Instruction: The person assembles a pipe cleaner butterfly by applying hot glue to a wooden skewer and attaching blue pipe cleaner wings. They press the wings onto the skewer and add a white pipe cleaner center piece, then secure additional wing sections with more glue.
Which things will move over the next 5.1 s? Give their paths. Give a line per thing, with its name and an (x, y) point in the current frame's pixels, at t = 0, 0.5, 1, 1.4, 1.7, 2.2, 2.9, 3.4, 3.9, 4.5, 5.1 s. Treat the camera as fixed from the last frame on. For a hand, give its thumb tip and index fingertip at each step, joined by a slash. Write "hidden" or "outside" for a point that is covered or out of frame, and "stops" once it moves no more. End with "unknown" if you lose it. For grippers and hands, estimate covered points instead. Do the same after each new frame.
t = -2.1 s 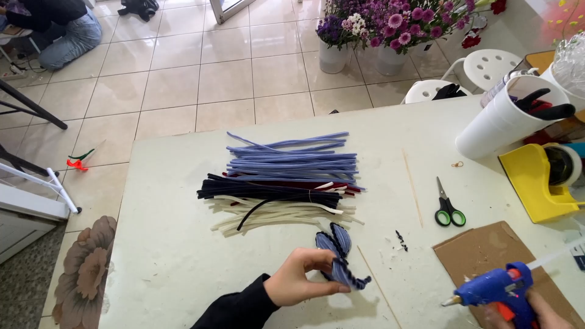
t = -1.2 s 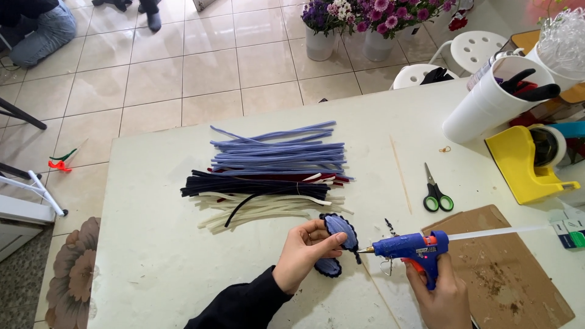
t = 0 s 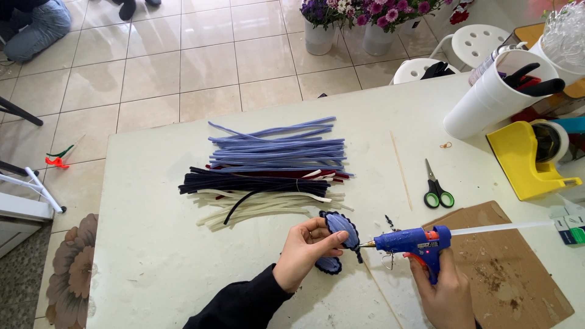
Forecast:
blue hot glue gun: (419, 243) (415, 245) (406, 246) (415, 244) (410, 245) (409, 246) (510, 256) (515, 263) (510, 263) stops
large blue pipe cleaner wing: (341, 229) (343, 232) (348, 239) (348, 239) (351, 241) (353, 244) (322, 228) (281, 227) (286, 228) (310, 249) (310, 243)
wooden skewer: (379, 290) (379, 290) (379, 290) (379, 290) (379, 290) (379, 290) (379, 290) (379, 290) (379, 290) (379, 290) (360, 265)
left hand: (345, 235)/(343, 232) (344, 235)/(344, 234) (345, 242)/(350, 236) (343, 243)/(350, 235) (347, 246)/(354, 237) (348, 249)/(354, 241) (322, 243)/(323, 226) (284, 238)/(277, 238) (287, 236)/(287, 231) (311, 264)/(310, 253) (309, 255)/(312, 244)
right hand: (414, 266)/(436, 240) (408, 263)/(420, 246) (400, 261)/(399, 250) (409, 259)/(410, 253) (403, 262)/(402, 254) (401, 262)/(402, 251) (484, 265)/(510, 262) (503, 269)/(535, 281) (476, 263)/(490, 257) (367, 269)/(367, 262) (369, 270)/(368, 262)

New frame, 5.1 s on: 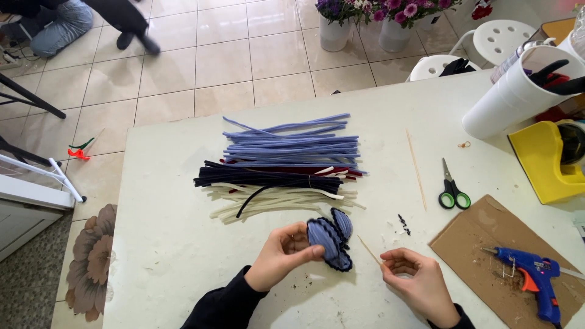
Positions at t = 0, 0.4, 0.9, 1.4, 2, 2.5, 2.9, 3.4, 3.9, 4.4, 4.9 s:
large blue pipe cleaner wing: (323, 238) (326, 222) (330, 224) (329, 223) (329, 224) (326, 221) (325, 220) (321, 223) (314, 227) stops
wooden skewer: (377, 260) (374, 283) (363, 282) (355, 280) (351, 280) (342, 281) (333, 280) (333, 287) (326, 314) (304, 322) outside
left hand: (322, 250)/(325, 239) (328, 226)/(329, 224) (332, 227)/(332, 227) (331, 228)/(328, 228) (331, 228)/(329, 228) (338, 247)/(332, 237) (336, 248)/(329, 239) (337, 251)/(321, 237) (332, 254)/(314, 232) (327, 253)/(308, 233) (328, 255)/(307, 233)
right hand: (381, 268)/(380, 260) (369, 280)/(366, 272) (356, 280)/(357, 271) (354, 278)/(353, 269) (353, 275)/(351, 267) (351, 273)/(349, 266) (344, 272)/(344, 266) (343, 273)/(344, 268) (337, 275)/(337, 269) stops

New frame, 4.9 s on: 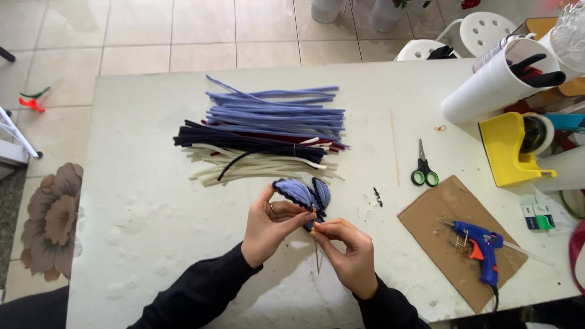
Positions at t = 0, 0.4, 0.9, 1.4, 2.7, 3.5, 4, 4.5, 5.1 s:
large blue pipe cleaner wing: (294, 193) (294, 194) (301, 196) (300, 198) (290, 191) (285, 187) (287, 194) (279, 180) (281, 184)
wooden skewer: (316, 245) (317, 247) (324, 248) (322, 249) (322, 227) (318, 243) (313, 231) (318, 240) (316, 244)
left hand: (309, 218)/(289, 197) (311, 220)/(288, 200) (320, 218)/(307, 203) (312, 223)/(310, 221) (314, 213)/(289, 203) (307, 212)/(276, 197) (308, 214)/(277, 198) (304, 204)/(270, 188) (306, 210)/(272, 182)
right hand: (312, 236)/(314, 231) (313, 239)/(316, 228) (320, 236)/(324, 227) (318, 241)/(322, 233) (314, 233)/(313, 228) (388, 223)/(383, 220) (310, 230)/(311, 226) (323, 237)/(321, 237) (410, 263)/(404, 260)

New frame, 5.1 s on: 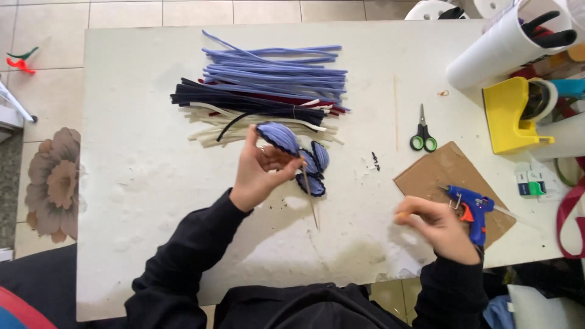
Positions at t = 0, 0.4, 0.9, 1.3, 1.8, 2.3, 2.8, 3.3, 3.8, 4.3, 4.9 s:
blue hot glue gun: (473, 205) (473, 205) (473, 205) (473, 205) (473, 205) (472, 204) (478, 205) (510, 211) (405, 181) (391, 177) (383, 175)
large blue pipe cleaner wing: (279, 139) (302, 163) (307, 154) (307, 157) (305, 151) (303, 147) (308, 148) (311, 150) (321, 156) (323, 157) (327, 158)
wooden skewer: (311, 196) (323, 211) (327, 204) (325, 205) (321, 196) (320, 200) (324, 203) (325, 217) (326, 225) (326, 228) (326, 230)
left hand: (303, 165)/(269, 137) (320, 189)/(312, 168) (318, 178)/(315, 173) (322, 179)/(317, 171) (320, 178)/(312, 173) (314, 174)/(312, 166) (320, 175)/(316, 165) (320, 177)/(316, 174) (328, 181)/(322, 180) (328, 183)/(326, 174) (328, 184)/(317, 170)
right hand: (399, 217)/(394, 214) (318, 203)/(327, 188) (320, 186)/(326, 178) (319, 186)/(323, 181) (381, 186)/(378, 179) (449, 210)/(482, 218) (462, 216)/(483, 225) (476, 217)/(511, 222) (383, 200)/(404, 193) (374, 195)/(392, 189) (368, 196)/(378, 186)

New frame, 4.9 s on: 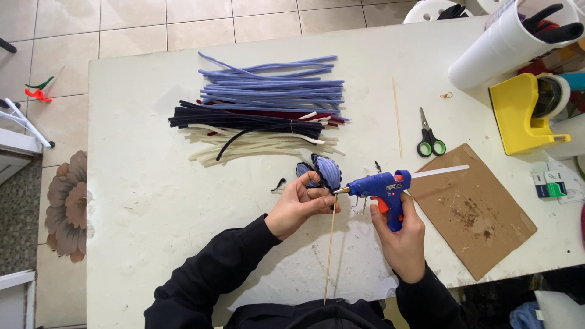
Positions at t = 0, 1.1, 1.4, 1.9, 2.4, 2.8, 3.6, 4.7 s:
blue hot glue gun: (385, 189) (384, 182) (371, 183) (381, 183) (477, 192) (482, 208) (472, 209) (472, 209)
large blue pipe cleaner wing: (327, 172) (323, 168) (324, 169) (324, 169) (292, 151) (239, 155) (250, 144) (253, 147)
wooden skewer: (330, 248) (322, 243) (322, 244) (321, 244) (295, 222) (259, 215) (264, 213) (269, 212)
small dark pipe cleaner piece: (279, 185) (279, 185) (279, 185) (279, 185) (279, 185) (279, 185) hidden (287, 214)
left hand: (329, 199)/(318, 185) (324, 195)/(312, 181) (324, 196)/(312, 183) (324, 198)/(311, 184) (298, 183)/(275, 168) (256, 183)/(226, 174) (266, 174)/(235, 161) (269, 175)/(243, 162)
right hand: (373, 209)/(384, 198) (374, 202)/(383, 193) (364, 202)/(371, 193) (371, 203)/(381, 192) (453, 205)/(480, 205) (466, 217)/(491, 227) (274, 195)/(267, 185) (294, 209)/(289, 206)

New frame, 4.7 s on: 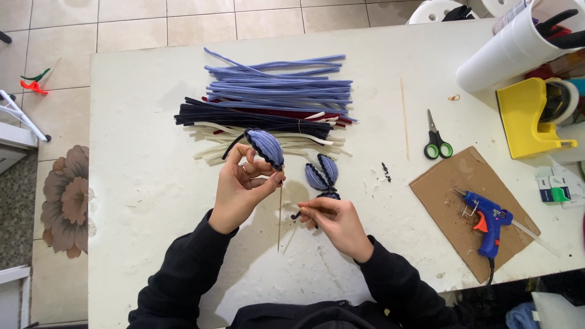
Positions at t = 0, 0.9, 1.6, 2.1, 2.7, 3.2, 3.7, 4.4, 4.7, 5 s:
large blue pipe cleaner wing: (265, 148) (299, 168) (317, 175) (319, 176) (319, 176) (315, 181) (262, 180) (250, 167) (273, 172) (291, 180)
wooden skewer: (280, 215) (304, 226) (311, 236) (316, 235) (314, 238) (309, 230) (289, 206) (278, 193) (296, 209) (309, 224)
small dark pipe cleaner piece: (296, 216) (380, 218) (349, 192) (343, 190) (340, 191) (336, 193) (291, 185) (283, 169) (301, 180) (323, 196)
small white pipe cleaner piece: hidden hidden hidden hidden hidden hidden hidden hidden (341, 229) (330, 201)
left hand: (280, 177)/(254, 163) (311, 200)/(308, 183) (326, 207)/(323, 193) (327, 208)/(322, 195) (327, 207)/(323, 195) (326, 206)/(321, 193) (286, 198)/(278, 185) (278, 180)/(266, 178) (296, 196)/(289, 181) (312, 206)/(304, 193)
right hand: (303, 212)/(298, 208) (372, 225)/(365, 219) (347, 197)/(350, 188) (341, 195)/(344, 186) (337, 194)/(339, 188) (336, 203)/(337, 184) (335, 285)/(331, 281) (281, 233)/(278, 233) (345, 239)/(345, 230) (335, 203)/(335, 196)

